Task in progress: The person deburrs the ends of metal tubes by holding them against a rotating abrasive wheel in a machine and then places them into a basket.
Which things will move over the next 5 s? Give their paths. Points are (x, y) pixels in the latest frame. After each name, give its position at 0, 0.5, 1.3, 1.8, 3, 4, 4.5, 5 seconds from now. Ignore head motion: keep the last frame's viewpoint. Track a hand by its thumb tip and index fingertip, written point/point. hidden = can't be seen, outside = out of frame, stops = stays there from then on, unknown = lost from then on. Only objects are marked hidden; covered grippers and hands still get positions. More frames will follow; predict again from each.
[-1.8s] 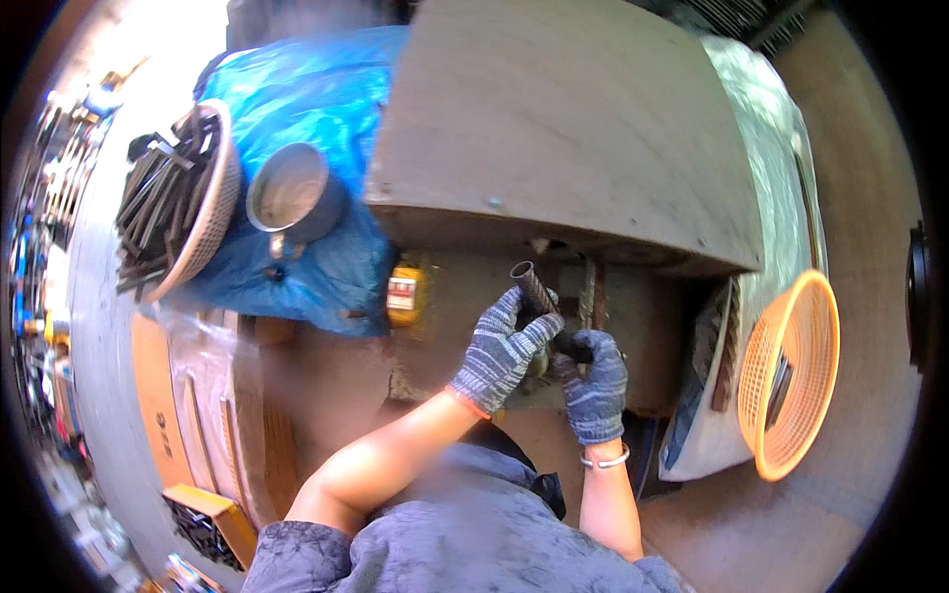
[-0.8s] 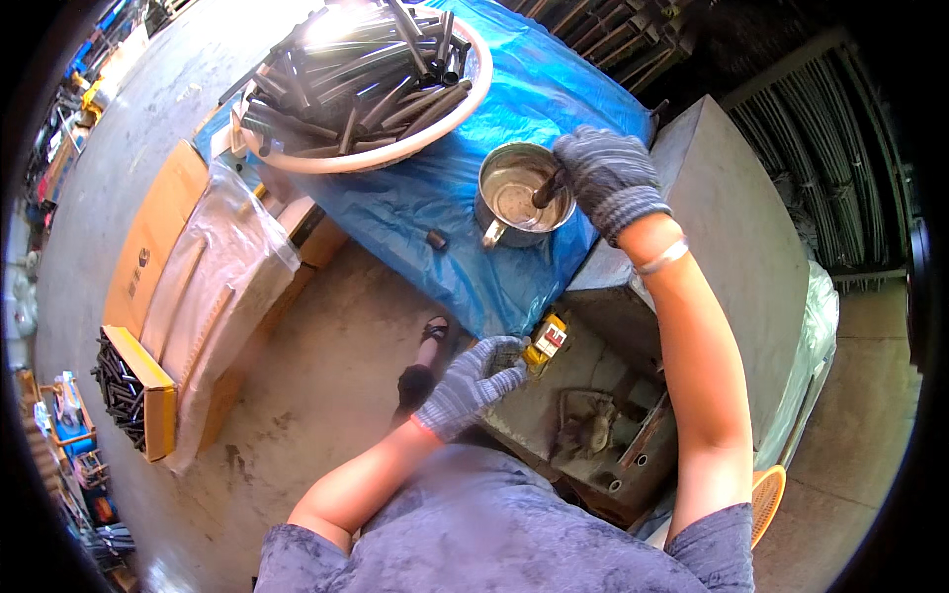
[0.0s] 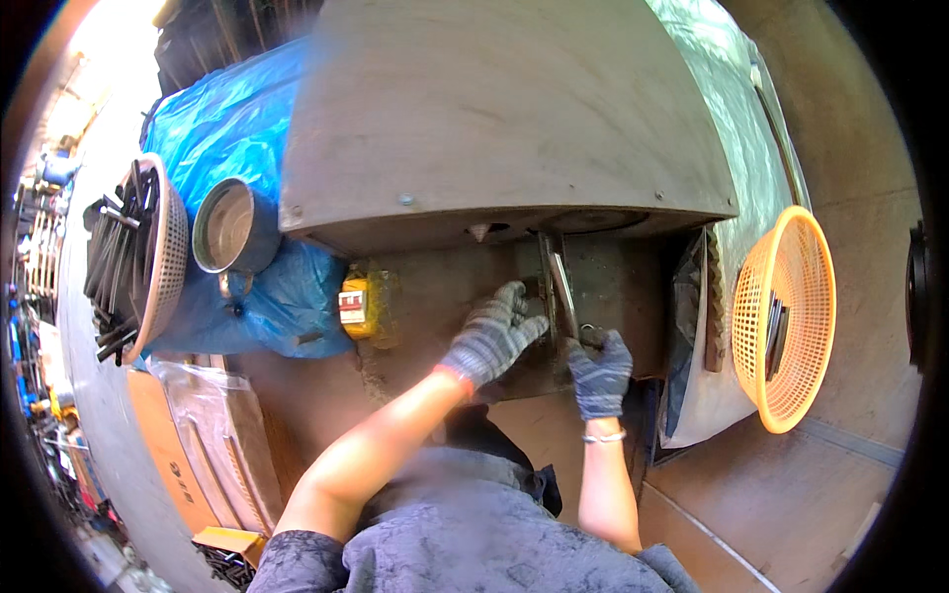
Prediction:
dark metal tube: (564, 294) (549, 278) stops
left hand: (539, 325)/(520, 294) (560, 304)/(545, 282) stops
right hand: (571, 341)/(587, 339) (558, 336)/(567, 319) (547, 338)/(559, 330) stops

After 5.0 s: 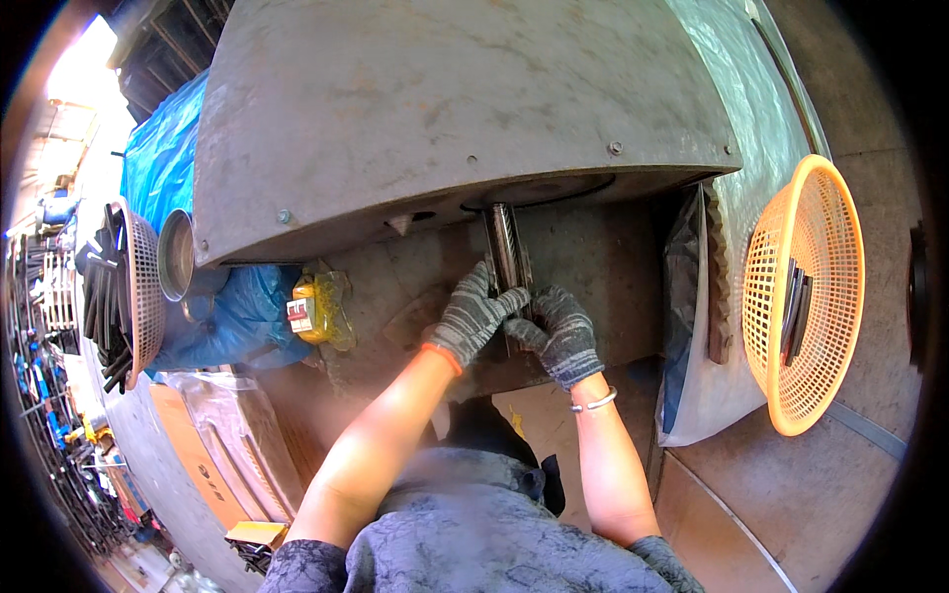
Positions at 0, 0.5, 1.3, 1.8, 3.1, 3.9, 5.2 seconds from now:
dark metal tube: (506, 255) (506, 254) (507, 255) (507, 255) (452, 295) (435, 267) (548, 238)
left hand: (527, 293)/(520, 265) (526, 291)/(520, 266) (524, 290)/(515, 264) (526, 293)/(519, 267) (458, 309)/(467, 290) (433, 273)/(448, 268) (557, 242)/(562, 248)
right hand: (510, 323)/(526, 313) (508, 323)/(527, 315) (516, 316)/(530, 308) (511, 321)/(528, 315) (453, 365)/(459, 342) (437, 328)/(446, 307) (544, 294)/(558, 274)

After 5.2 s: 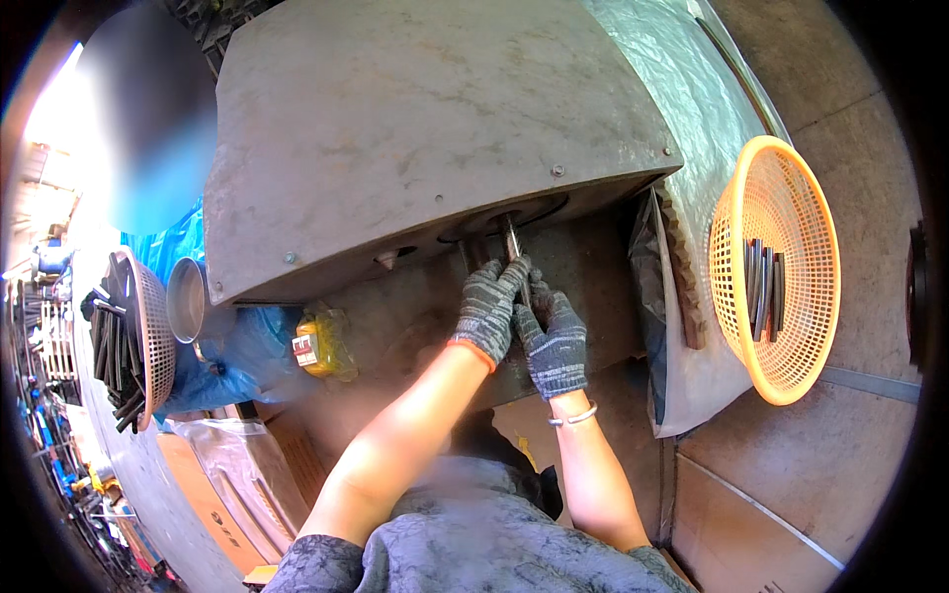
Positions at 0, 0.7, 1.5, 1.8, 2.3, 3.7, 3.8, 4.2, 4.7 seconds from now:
dark metal tube: (517, 258) (516, 257) (400, 362) (355, 380) (309, 421) (205, 444) (198, 443) (191, 428) (194, 410)
small black end plug: (218, 370) (218, 370) (218, 370) (218, 370) (218, 370) (218, 370) (216, 373) (209, 390) (211, 408)
left hand: (525, 261)/(532, 266) (520, 254)/(529, 258) (386, 375)/(377, 332) (334, 390)/(321, 354) (267, 423)/(258, 396) (207, 447)/(208, 433) (204, 449)/(200, 432) (200, 437)/(184, 414) (223, 422)/(195, 380)
right hand: (520, 309)/(532, 289) (519, 303)/(523, 293) (435, 411)/(437, 391) (397, 426)/(398, 404) (357, 442)/(360, 418) (236, 384)/(230, 367) (238, 372)/(231, 356) (214, 399)/(201, 382) (216, 419)/(204, 399)

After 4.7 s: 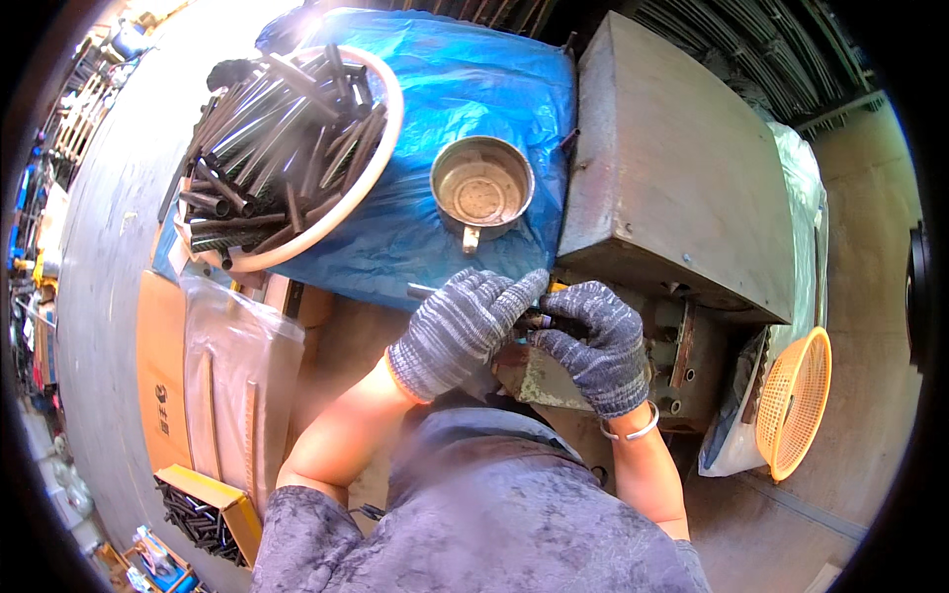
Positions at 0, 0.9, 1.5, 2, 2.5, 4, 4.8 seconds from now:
dark metal tube: (472, 305) (538, 305) (542, 307) (539, 297) (541, 296) (536, 293) (544, 288)
small black end plug: (544, 320) (551, 370) (553, 371) (558, 363) stops
left hand: (512, 338)/(540, 280) (533, 267)/(559, 266) (540, 276)/(554, 275) (538, 269)/(554, 274) (534, 263)/(547, 274) (517, 261)/(540, 267) (526, 264)/(555, 261)
right hand: (543, 335)/(551, 308) (549, 381)/(571, 358) (550, 381)/(572, 356) (557, 367)/(562, 358) (555, 364)/(573, 339) (555, 360)/(566, 345) (549, 364)/(556, 353)

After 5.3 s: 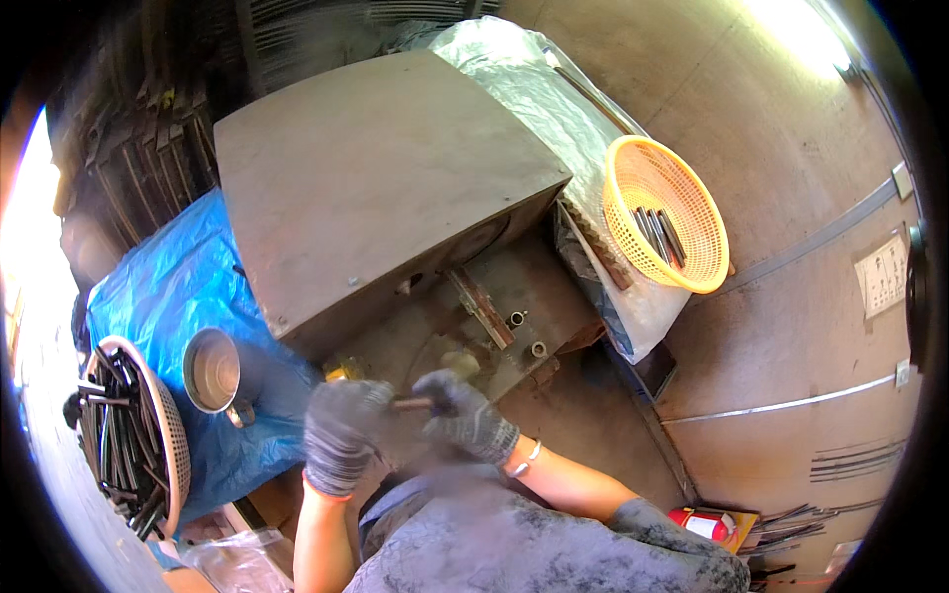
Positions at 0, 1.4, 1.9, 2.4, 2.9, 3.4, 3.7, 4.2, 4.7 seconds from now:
dark metal tube: hidden hidden hidden hidden (160, 411) (162, 408) (300, 374) (496, 316) (462, 300)
left hand: (384, 413)/(386, 391) (292, 447)/(277, 436) (212, 461)/(197, 457) (166, 447)/(154, 453) (164, 424)/(146, 410) (175, 401)/(157, 399) (350, 443)/(346, 419) (482, 337)/(459, 317) (485, 320)/(465, 314)
right hand: (418, 426)/(418, 389) (336, 431)/(327, 434) (359, 420)/(356, 418) (368, 425)/(363, 418) (380, 427)/(375, 418) (404, 422)/(400, 411) (390, 421)/(377, 397) (519, 354)/(521, 337) (494, 336)/(501, 309)

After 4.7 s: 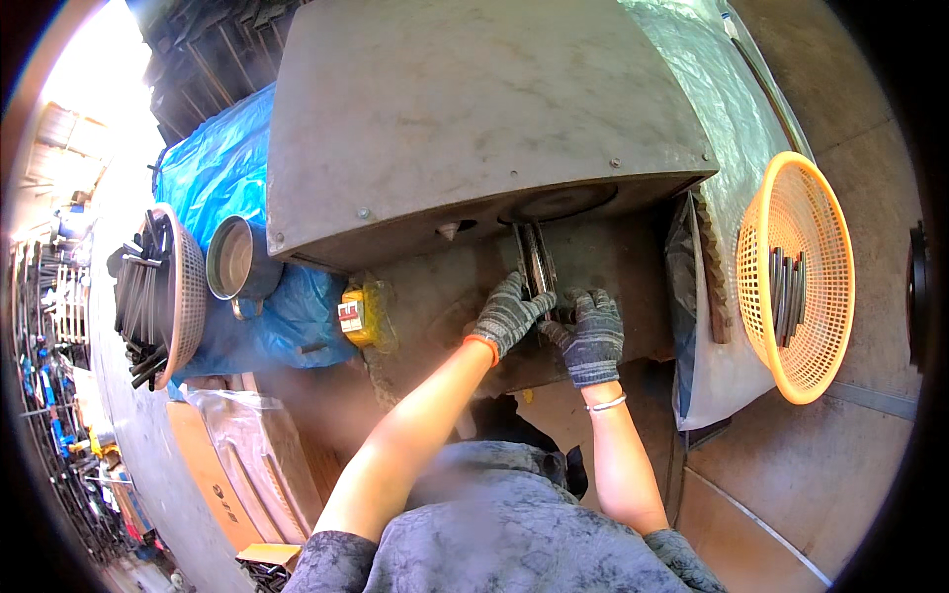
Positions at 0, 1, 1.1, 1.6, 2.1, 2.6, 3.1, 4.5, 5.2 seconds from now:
left hand: (550, 298)/(533, 280) (551, 298)/(542, 282) (550, 297)/(544, 282) (551, 294)/(539, 279) (553, 295)/(537, 281) (555, 296)/(539, 283) (553, 294)/(539, 281) (552, 292)/(534, 281) (537, 280)/(516, 268)
right hand: (547, 324)/(571, 296) (541, 318)/(555, 306) (541, 320)/(555, 303) (540, 318)/(551, 298) (539, 316)/(547, 300) (539, 319)/(551, 303) (539, 319)/(548, 303) (542, 323)/(554, 307) (539, 320)/(559, 287)

